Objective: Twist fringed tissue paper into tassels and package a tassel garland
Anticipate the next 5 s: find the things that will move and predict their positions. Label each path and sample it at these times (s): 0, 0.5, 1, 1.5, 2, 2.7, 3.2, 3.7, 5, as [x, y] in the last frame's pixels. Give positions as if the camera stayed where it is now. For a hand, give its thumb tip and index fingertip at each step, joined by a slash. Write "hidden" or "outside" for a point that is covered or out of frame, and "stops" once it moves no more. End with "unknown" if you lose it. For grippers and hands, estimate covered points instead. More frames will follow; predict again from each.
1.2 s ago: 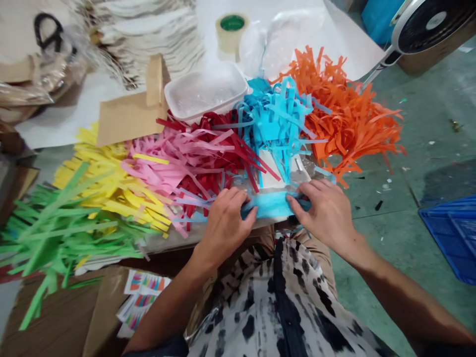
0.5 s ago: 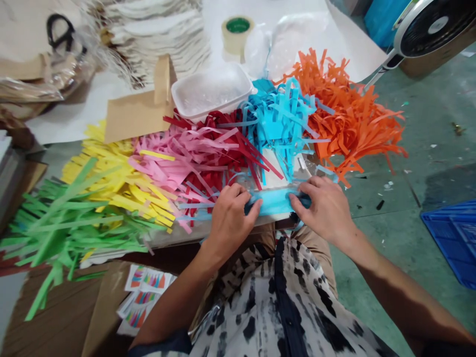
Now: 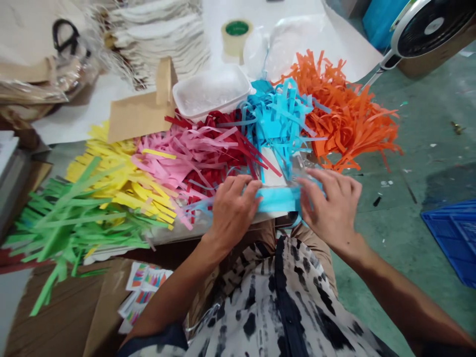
blue fringed tissue paper: [278, 199] [280, 197] [285, 198] [278, 199] [284, 206] [277, 212] [272, 210] [270, 210] [278, 210]
left hand: [259, 195]/[261, 188] [270, 206]/[273, 207] [275, 206]/[272, 202] [254, 211]/[270, 204] [274, 232]/[287, 218] [268, 230]/[274, 224] [257, 216]/[254, 218] [254, 210]/[249, 215] [272, 218]/[271, 215]
right hand: [298, 197]/[292, 184] [299, 224]/[281, 218] [297, 225]/[287, 215] [297, 226]/[281, 215] [300, 227]/[288, 221] [295, 224]/[286, 225] [288, 208]/[293, 209] [283, 201]/[293, 205] [294, 211]/[288, 213]

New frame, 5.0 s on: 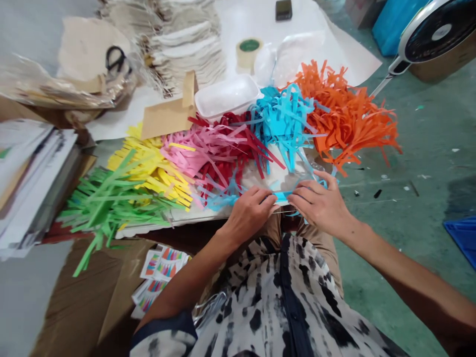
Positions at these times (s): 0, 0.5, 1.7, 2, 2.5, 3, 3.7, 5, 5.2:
blue fringed tissue paper: [281, 197] [278, 196] [270, 194] [276, 194] [275, 193] [276, 192] [276, 207] [248, 214] [234, 201]
left hand: [276, 204]/[275, 202] [266, 194]/[263, 198] [226, 187]/[236, 179] [275, 209]/[278, 198] [268, 195]/[267, 195] [264, 189]/[260, 191] [270, 217]/[276, 212] [263, 173]/[255, 177] [234, 162]/[233, 169]
right hand: [295, 198]/[291, 201] [292, 191]/[298, 194] [296, 202]/[282, 201] [292, 202]/[277, 197] [286, 193]/[286, 195] [287, 190]/[291, 191] [282, 215]/[273, 212] [252, 159]/[258, 169] [227, 132]/[230, 143]

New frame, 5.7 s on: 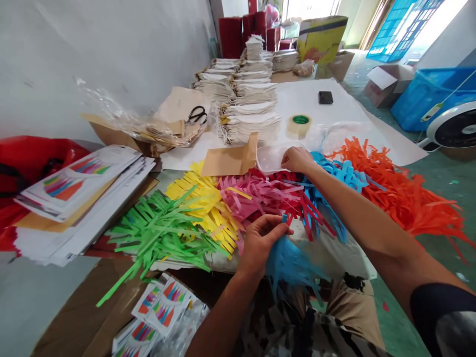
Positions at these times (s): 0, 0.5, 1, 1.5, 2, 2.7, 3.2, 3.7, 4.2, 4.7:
blue fringed tissue paper: [286, 261] [294, 263] [313, 263] [320, 260] [330, 266] [338, 271] [344, 268] [353, 274] [398, 299] [421, 268]
left hand: [290, 223]/[285, 222] [295, 224]/[292, 224] [337, 246]/[331, 246] [350, 252]/[341, 250] [372, 264]/[364, 266] [378, 273]/[373, 274] [385, 275]/[370, 262] [397, 281]/[385, 273] [428, 297]/[415, 318] [417, 297]/[406, 309]
right hand: [284, 166]/[282, 164] [296, 192]/[296, 195] [337, 239]/[336, 239] [354, 250]/[349, 251] [373, 259]/[371, 261] [384, 266]/[379, 270] [389, 269]/[385, 272] [401, 275]/[398, 279] [467, 295]/[457, 289] outside

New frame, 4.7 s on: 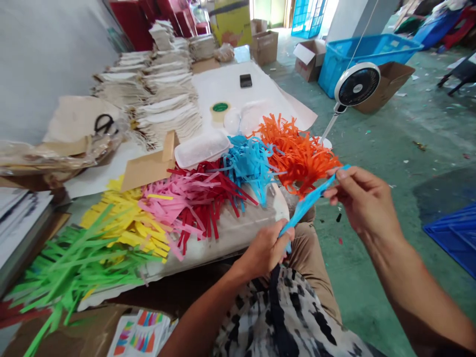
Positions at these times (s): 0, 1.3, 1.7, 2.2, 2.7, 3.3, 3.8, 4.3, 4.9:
blue fringed tissue paper: [301, 209] [312, 157] stops
blue fringed tissue paper: hidden hidden hidden hidden [240, 160] [241, 157] [250, 149] [248, 190] [252, 250]
left hand: [294, 232]/[292, 244] [227, 171]/[231, 169] [231, 166]/[236, 166] [235, 164]/[236, 167] [233, 158]/[230, 161] [235, 173]/[234, 156] [248, 183]/[246, 165] [266, 195]/[251, 191] [270, 244]/[260, 224]
right hand: [338, 169]/[335, 175] [244, 176]/[244, 179] [243, 175]/[246, 178] [243, 176]/[246, 180] [252, 166]/[247, 162] [244, 158]/[249, 160] [256, 128]/[257, 127] [263, 182]/[258, 177] [258, 232]/[243, 192]

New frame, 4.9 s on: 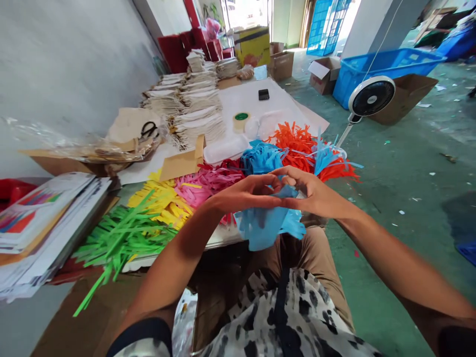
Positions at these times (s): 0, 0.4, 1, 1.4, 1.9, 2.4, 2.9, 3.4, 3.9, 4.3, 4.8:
blue fringed tissue paper: [269, 216] [274, 189] [254, 222] [260, 223] [256, 220] [256, 219] [265, 214] [253, 219] [264, 216] [263, 216] [263, 220]
left hand: [284, 207]/[276, 198] [253, 197]/[250, 195] [236, 239]/[246, 224] [253, 244]/[257, 230] [243, 222]/[241, 228] [242, 219]/[239, 223] [256, 223]/[265, 218] [222, 233]/[229, 237] [257, 230]/[262, 221] [260, 225]/[262, 220] [253, 229]/[256, 225]
right hand: [274, 204]/[263, 175] [283, 174]/[288, 173] [271, 230]/[263, 233] [274, 234]/[267, 233] [268, 216]/[273, 215] [267, 212]/[279, 214] [276, 216]/[267, 209] [281, 226]/[273, 226] [277, 224]/[271, 223] [273, 222]/[267, 222] [275, 224]/[273, 223]

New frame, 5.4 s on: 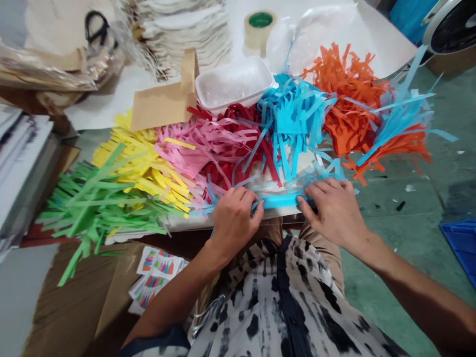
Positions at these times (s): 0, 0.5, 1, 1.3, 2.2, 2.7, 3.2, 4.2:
left hand: [261, 200]/[255, 207] [268, 206]/[276, 199] [255, 213]/[265, 209] [276, 207]/[275, 208] [265, 197]/[258, 201] [272, 200]/[278, 196] [247, 207]/[256, 207] [268, 196]/[263, 196]
right hand: [299, 198]/[306, 200] [298, 209]/[285, 208] [302, 208]/[299, 208] [300, 205]/[301, 204] [300, 197]/[306, 199] [299, 206]/[290, 203] [301, 207]/[296, 205] [298, 198]/[301, 198]

